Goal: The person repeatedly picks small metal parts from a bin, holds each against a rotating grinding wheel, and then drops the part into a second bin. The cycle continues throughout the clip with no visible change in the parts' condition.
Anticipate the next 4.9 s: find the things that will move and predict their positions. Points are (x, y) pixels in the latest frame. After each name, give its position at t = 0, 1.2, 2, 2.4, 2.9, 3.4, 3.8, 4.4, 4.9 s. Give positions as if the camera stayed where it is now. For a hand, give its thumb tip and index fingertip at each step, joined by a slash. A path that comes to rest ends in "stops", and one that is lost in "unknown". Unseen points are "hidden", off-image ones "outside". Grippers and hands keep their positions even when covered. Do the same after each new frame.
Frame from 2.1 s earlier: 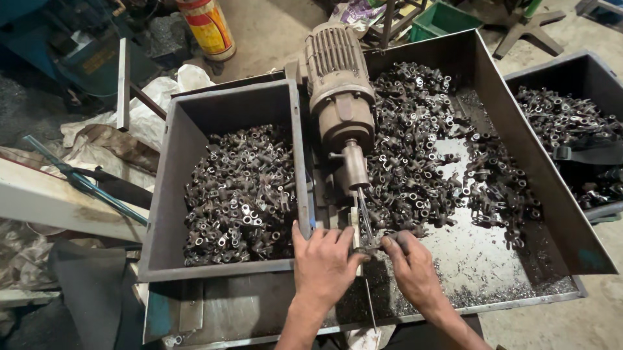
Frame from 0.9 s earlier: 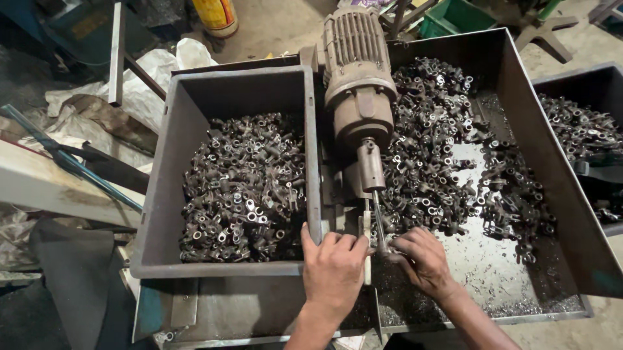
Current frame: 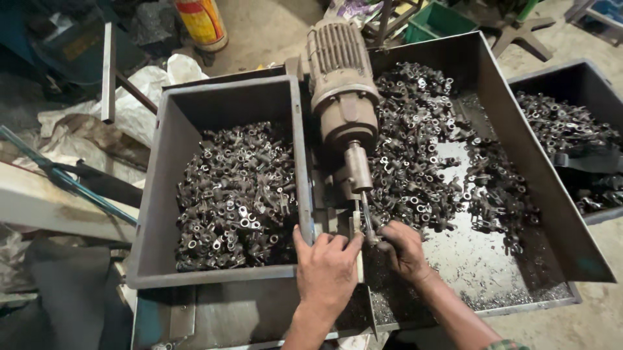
small metal rocker part: (373, 239) (349, 240) hidden hidden hidden hidden hidden hidden hidden
small metal rocker part: hidden hidden (398, 235) (358, 246) (358, 247) (357, 239) (358, 232) stops
left hand: (352, 253)/(358, 234) (339, 248)/(337, 237) (355, 257)/(338, 219) (354, 259)/(336, 232) (350, 258)/(339, 238) (346, 243)/(336, 236) (348, 239)/(335, 235) (346, 238)/(347, 220) (352, 244)/(347, 226)
right hand: (379, 240)/(381, 231) (359, 242)/(353, 235) (400, 237)/(398, 231) (374, 241)/(369, 231) (369, 247)/(363, 238) (369, 237)/(367, 226) (368, 231)/(365, 220) (368, 217)/(365, 215) (370, 219)/(365, 220)

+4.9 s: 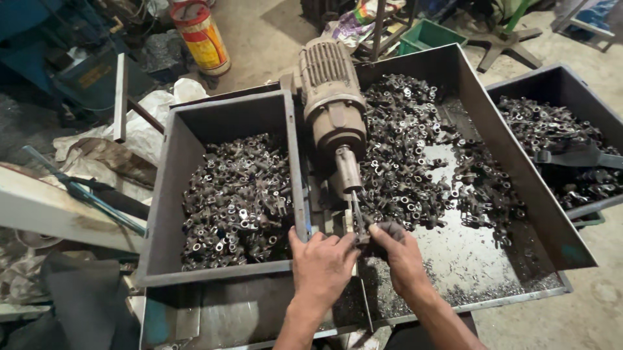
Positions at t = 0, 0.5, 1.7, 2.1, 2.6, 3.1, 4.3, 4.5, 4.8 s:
small metal rocker part: (363, 238) (273, 205) hidden hidden hidden hidden hidden hidden hidden
small metal rocker part: hidden (399, 236) (365, 250) (364, 246) (363, 241) (362, 236) hidden hidden hidden
small metal rocker part: hidden hidden hidden hidden hidden hidden (395, 242) (396, 241) (378, 256)
left hand: (358, 253)/(352, 236) (277, 224)/(286, 218) (361, 264)/(345, 245) (355, 252)/(344, 249) (354, 248)/(344, 243) (354, 249)/(349, 230) (312, 229)/(313, 219) (331, 235)/(326, 225) (369, 267)/(348, 236)
right hand: (375, 229)/(371, 230) (400, 236)/(405, 232) (381, 249)/(377, 241) (377, 246)/(375, 237) (377, 240)/(376, 231) (376, 233)/(375, 226) (401, 250)/(410, 241) (405, 240)/(410, 239) (394, 254)/(391, 247)

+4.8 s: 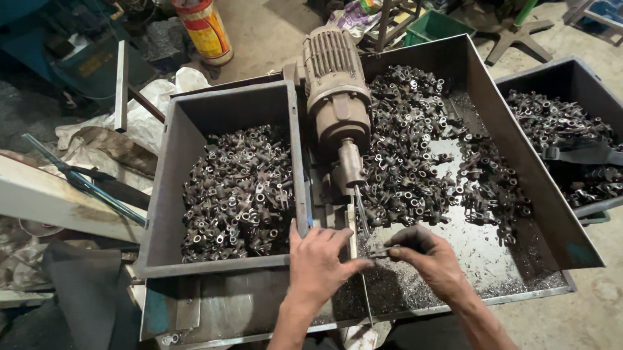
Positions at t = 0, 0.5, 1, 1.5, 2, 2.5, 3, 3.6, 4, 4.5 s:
small metal rocker part: (380, 253) (365, 241) (365, 232) (359, 258) hidden hidden hidden hidden hidden hidden
bunch of small metal parts: (494, 186) (494, 186) (494, 186) (494, 186) (486, 178) (446, 214) (430, 232) (433, 252) (417, 253) hidden
left hand: (371, 264)/(349, 232) (359, 250)/(344, 239) (355, 242)/(351, 226) (350, 262)/(346, 249) (254, 214)/(254, 206) (288, 217)/(277, 211) (286, 218)/(279, 217) (291, 215)/(283, 211) (294, 213)/(287, 211) (315, 228)/(305, 217)
right hand: (396, 251)/(393, 244) (381, 241)/(380, 236) (381, 231)/(381, 224) (373, 260)/(374, 250) (454, 202)/(473, 163) (412, 220)/(423, 199) (428, 158)/(436, 150) (435, 204)/(455, 187) (430, 225)/(457, 205) (436, 223)/(448, 216)

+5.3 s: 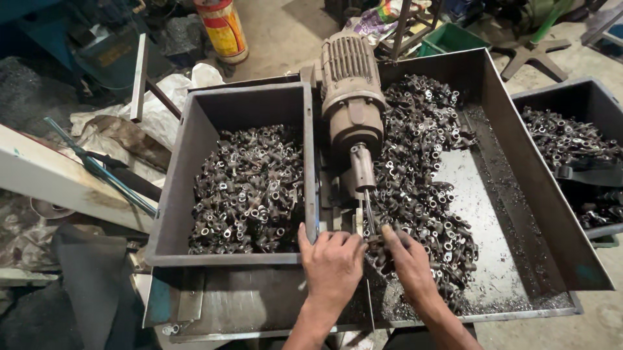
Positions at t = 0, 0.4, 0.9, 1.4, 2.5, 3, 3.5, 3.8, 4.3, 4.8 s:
small metal rocker part: (377, 242) (369, 234) (368, 228) (367, 232) hidden hidden hidden hidden hidden hidden
small metal rocker part: hidden hidden hidden hidden (462, 282) (435, 265) (377, 242) (369, 235) (370, 227) (370, 224)
left hand: (363, 247)/(358, 244) (363, 244)/(357, 241) (361, 244)/(355, 231) (364, 252)/(356, 225) (319, 233)/(318, 223) (373, 260)/(358, 241) (365, 245)/(362, 240) (359, 241)/(358, 236) (361, 239)/(359, 230) (359, 243)/(359, 224)
right hand: (388, 229)/(379, 243) (375, 220)/(376, 249) (375, 214)/(366, 241) (373, 206)/(352, 219) (463, 284)/(475, 282) (456, 254)/(446, 268) (394, 224)/(381, 243) (373, 220)/(379, 251) (377, 210)/(364, 230) (379, 207)/(360, 217)

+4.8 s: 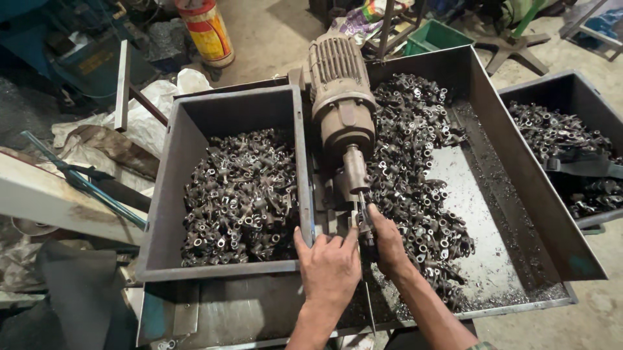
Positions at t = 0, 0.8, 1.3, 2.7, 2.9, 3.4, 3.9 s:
small metal rocker part: (365, 227) (356, 252) hidden hidden hidden hidden hidden
small metal rocker part: hidden hidden (483, 236) (362, 231) (363, 231) (363, 230) (359, 251)
left hand: (355, 246)/(354, 228) (344, 260)/(343, 249) (333, 242)/(326, 232) (356, 243)/(349, 236) (352, 246)/(353, 230) (356, 247)/(350, 228) (353, 258)/(348, 250)
right hand: (374, 208)/(354, 219) (403, 253)/(403, 266) (482, 243)/(490, 238) (368, 213)/(358, 238) (371, 210)/(356, 232) (371, 208)/(353, 227) (369, 227)/(353, 252)

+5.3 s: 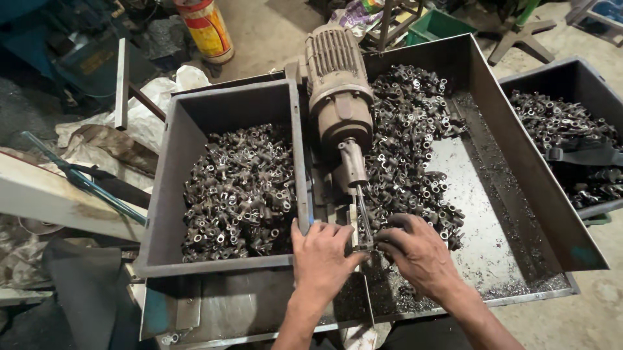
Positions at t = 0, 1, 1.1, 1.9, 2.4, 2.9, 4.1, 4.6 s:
small metal rocker part: (371, 248) (369, 244) (369, 245) (369, 242) (370, 244) (368, 232) (362, 234) (318, 218)
left hand: (366, 258)/(350, 230) (362, 252)/(348, 235) (362, 250)/(347, 234) (360, 249)/(346, 243) (360, 249)/(346, 245) (359, 240)/(353, 228) (355, 244)/(350, 228) (322, 236)/(324, 229)
right hand: (383, 246)/(384, 234) (380, 244)/(380, 238) (380, 243)/(380, 240) (378, 237)/(378, 236) (379, 240)/(379, 239) (376, 225)/(374, 223) (374, 225)/(369, 223) (421, 238)/(421, 232)

